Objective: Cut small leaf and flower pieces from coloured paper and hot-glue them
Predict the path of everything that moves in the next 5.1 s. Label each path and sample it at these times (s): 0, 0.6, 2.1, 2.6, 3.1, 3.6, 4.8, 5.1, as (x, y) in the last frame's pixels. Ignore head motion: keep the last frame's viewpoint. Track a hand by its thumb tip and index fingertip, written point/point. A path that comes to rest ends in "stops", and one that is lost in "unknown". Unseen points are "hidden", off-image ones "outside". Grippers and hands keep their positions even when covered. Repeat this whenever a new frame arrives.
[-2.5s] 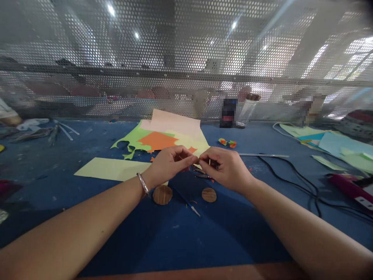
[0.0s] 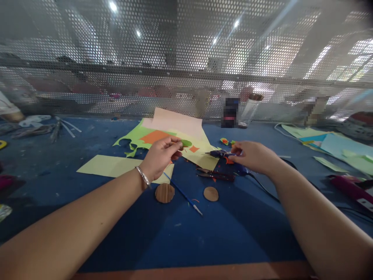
small green and orange paper leaf: (186, 143) (183, 142) (187, 151) (188, 157) (189, 158) (189, 158) (191, 153) (194, 151)
blue hot glue gun: (230, 157) (232, 150) (226, 140) (219, 148) (218, 150) (218, 150) (231, 139) (228, 144)
left hand: (184, 143)/(184, 145) (178, 147)/(179, 144) (185, 151)/(182, 154) (186, 155)/(185, 158) (186, 156)/(185, 159) (186, 156)/(185, 159) (188, 153)/(188, 152) (187, 148)/(189, 150)
right hand: (230, 157)/(233, 156) (233, 157)/(238, 157) (218, 152)/(222, 155) (215, 160)/(221, 162) (215, 161)/(225, 165) (216, 160)/(221, 164) (224, 144)/(228, 152) (225, 148)/(228, 159)

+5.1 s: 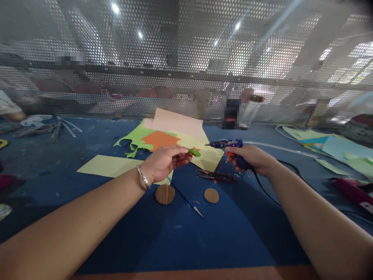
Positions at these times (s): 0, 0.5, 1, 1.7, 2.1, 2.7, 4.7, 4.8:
small green and orange paper leaf: (195, 152) (199, 153) (203, 157) (200, 159) (194, 182) (191, 185) stops
blue hot glue gun: (230, 145) (223, 159) (223, 159) (223, 159) (223, 159) (223, 159) hidden hidden
dark thread snips: (219, 177) (219, 177) (219, 177) (219, 177) (212, 176) (215, 177) (216, 147) (212, 148)
long wide yellow paper strip: (121, 167) (121, 167) (121, 167) (121, 167) (121, 167) (121, 167) hidden (150, 180)
left hand: (188, 149)/(190, 151) (188, 150)/(193, 151) (201, 158)/(198, 160) (200, 162)/(196, 165) (193, 182)/(188, 184) (156, 144)/(155, 145) unknown
right hand: (226, 149)/(229, 160) (222, 150)/(229, 154) (205, 161)/(210, 169) (205, 163)/(208, 171) (217, 180)/(221, 180) (220, 180)/(224, 181) (209, 150)/(209, 152) (208, 152)/(207, 157)

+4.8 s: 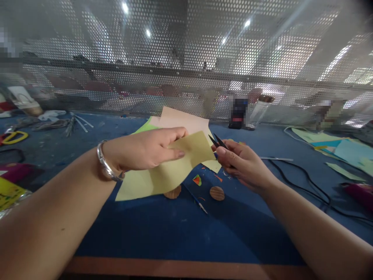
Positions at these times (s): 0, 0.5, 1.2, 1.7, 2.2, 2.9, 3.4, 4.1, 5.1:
dark thread snips: (221, 145) (219, 149) (218, 148) (215, 151) stops
long wide yellow paper strip: (161, 173) (164, 200) (164, 196) (164, 196) (167, 197) (166, 197) (167, 197) (168, 197) (170, 201)
left hand: (187, 155)/(191, 146) (201, 164)/(204, 162) (201, 157)/(202, 152) (200, 156)/(202, 152) (200, 155)/(203, 151) (199, 155)/(202, 152) (200, 156)/(202, 152) (201, 156)/(203, 153) (206, 155)/(205, 158)
right hand: (216, 149)/(214, 154) (211, 160)/(216, 164) (215, 148)/(219, 161) (213, 152)/(221, 165) (213, 153)/(223, 165) (213, 154)/(224, 166) (213, 153)/(226, 166) (214, 154)/(228, 166) (214, 155)/(231, 167)

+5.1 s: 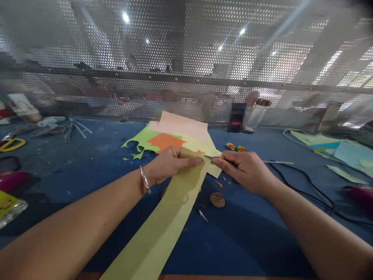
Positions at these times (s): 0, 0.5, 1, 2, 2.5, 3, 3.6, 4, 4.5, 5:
dark thread snips: (215, 159) (215, 159) (214, 159) (212, 162) (213, 161) (213, 161) (212, 163) stops
long wide yellow paper strip: (169, 212) (169, 211) (169, 211) (170, 214) (174, 213) (178, 214) (181, 215) stops
left hand: (205, 161)/(205, 164) (206, 162)/(205, 165) (206, 163)/(205, 169) (210, 168)/(209, 172) (207, 164)/(206, 170) (206, 166)/(206, 171) (210, 170)/(210, 174) (209, 171)/(211, 175) (210, 174)/(211, 178) (205, 170)/(204, 177)
right hand: (214, 161)/(231, 172) (213, 161)/(231, 172) (213, 162)/(231, 173) (210, 165)/(227, 176) (212, 163)/(229, 174) (211, 164)/(231, 174) (210, 165)/(225, 176) (210, 166)/(228, 177) stops

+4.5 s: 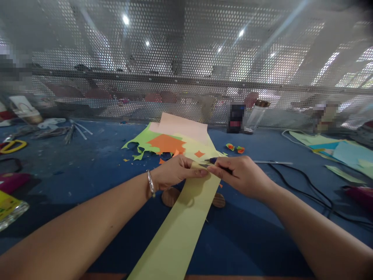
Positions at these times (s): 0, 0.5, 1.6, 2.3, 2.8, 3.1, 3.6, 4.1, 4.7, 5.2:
dark thread snips: (210, 166) (211, 164) (211, 164) (211, 164) (211, 167) (211, 166) (221, 167) (219, 174) (220, 175) (222, 177)
long wide yellow paper strip: (184, 215) (185, 215) (188, 216) (191, 216) (193, 218) (191, 218) (138, 189) (142, 228) stops
thin yellow paper sliver: hidden hidden hidden hidden hidden hidden (209, 181) (209, 181) (207, 175) (191, 153)
left hand: (210, 174)/(212, 179) (206, 170)/(204, 177) (209, 170)/(208, 178) (208, 169)/(209, 176) (213, 175)/(210, 185) (211, 173)/(210, 182) (165, 143)/(162, 146) (198, 176)/(200, 176) (199, 174)/(197, 177) (201, 155)/(199, 152)
right hand: (209, 168)/(227, 178) (210, 167)/(229, 176) (210, 166)/(228, 176) (210, 166)/(227, 176) (208, 170)/(224, 179) (209, 168)/(226, 178) (211, 170)/(227, 178) (214, 176)/(227, 182) (215, 177)/(230, 183) (218, 178)/(230, 182)

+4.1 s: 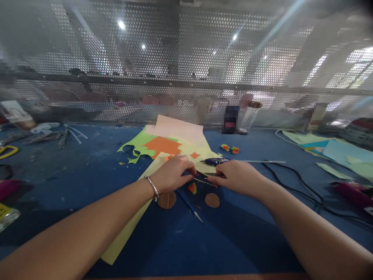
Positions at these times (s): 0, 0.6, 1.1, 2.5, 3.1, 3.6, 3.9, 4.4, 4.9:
dark thread snips: (214, 175) (215, 176) (217, 178) hidden (222, 188) stops
thin yellow paper sliver: (203, 182) (202, 176) (185, 155) (196, 159) (196, 165) (197, 165) (198, 164) stops
left hand: (193, 177)/(195, 177) (194, 175)/(193, 178) (195, 157)/(193, 154) (205, 156)/(192, 146) (206, 169)/(200, 153) (207, 170)/(202, 151) stops
right hand: (209, 177)/(222, 182) (210, 178)/(225, 184) (213, 179)/(224, 182) (203, 172)/(197, 174) (204, 166)/(203, 168) (202, 167)/(204, 167) (202, 166)/(205, 166) (201, 168)/(206, 161) (204, 166)/(205, 158)

